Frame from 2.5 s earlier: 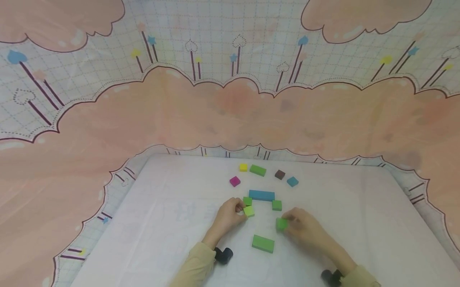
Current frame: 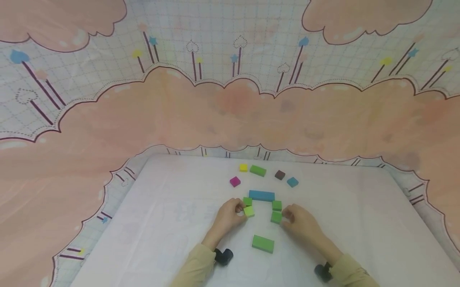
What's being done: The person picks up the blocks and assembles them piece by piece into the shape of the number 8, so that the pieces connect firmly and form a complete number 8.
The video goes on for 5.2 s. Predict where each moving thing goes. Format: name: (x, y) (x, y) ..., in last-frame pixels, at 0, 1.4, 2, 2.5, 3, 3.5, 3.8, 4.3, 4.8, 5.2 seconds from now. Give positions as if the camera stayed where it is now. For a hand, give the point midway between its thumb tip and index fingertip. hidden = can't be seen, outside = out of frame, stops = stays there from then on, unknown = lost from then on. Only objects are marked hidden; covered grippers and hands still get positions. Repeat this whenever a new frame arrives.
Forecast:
long green rectangular block: (263, 244) (263, 244) (263, 244) (263, 244) (263, 243) (262, 239) (262, 234) (262, 226) (261, 222) (261, 222)
left hand: (241, 213) (253, 240) (256, 242) (258, 243) (257, 243) (258, 238) (258, 233) (256, 225) (255, 222) (255, 221)

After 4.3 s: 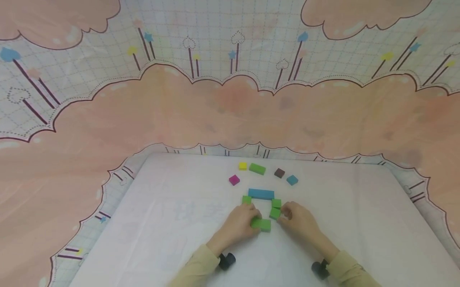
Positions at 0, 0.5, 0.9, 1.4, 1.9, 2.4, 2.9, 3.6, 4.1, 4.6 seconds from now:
left hand: (255, 224) (255, 221) (255, 220) (255, 219) (255, 219) (245, 209) (239, 211) (237, 210) (246, 217) (247, 218)

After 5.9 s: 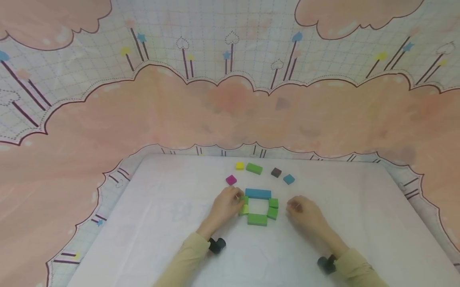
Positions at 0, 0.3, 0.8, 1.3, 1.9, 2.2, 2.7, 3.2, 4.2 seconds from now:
left hand: (239, 199) (239, 195) (241, 191) stops
right hand: (282, 205) (285, 201) (288, 193) (290, 184) (288, 177) (288, 177) (285, 178) stops

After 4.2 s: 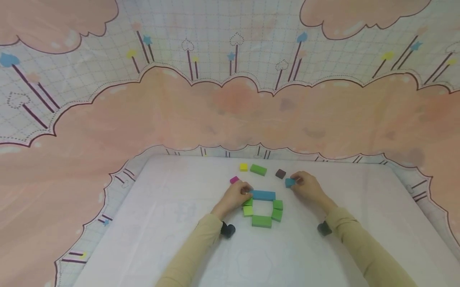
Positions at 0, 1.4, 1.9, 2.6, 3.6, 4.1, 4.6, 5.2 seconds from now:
small blue square block: (290, 183) (279, 186) (277, 187) stops
left hand: (248, 192) (248, 192) (248, 192) (248, 192) (246, 190) (233, 185) (228, 182) (229, 181)
right hand: (287, 182) (276, 186) (274, 188) stops

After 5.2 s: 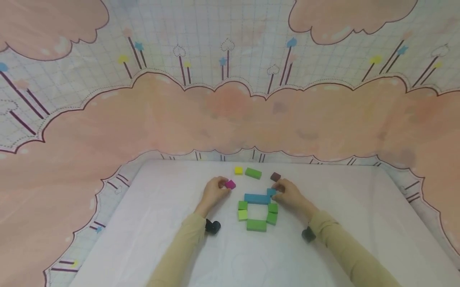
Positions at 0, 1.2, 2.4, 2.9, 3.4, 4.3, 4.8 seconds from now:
small magenta square block: (230, 184) (231, 185) (239, 188) (242, 190) stops
left hand: (224, 185) (225, 186) (234, 188) stops

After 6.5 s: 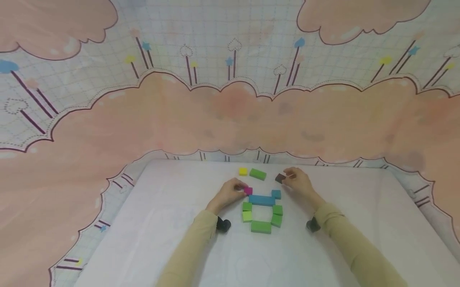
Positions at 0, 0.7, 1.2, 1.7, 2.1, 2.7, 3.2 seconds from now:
right hand: (279, 176) (277, 177) (278, 178) (278, 179) (277, 180) (274, 181) (273, 183)

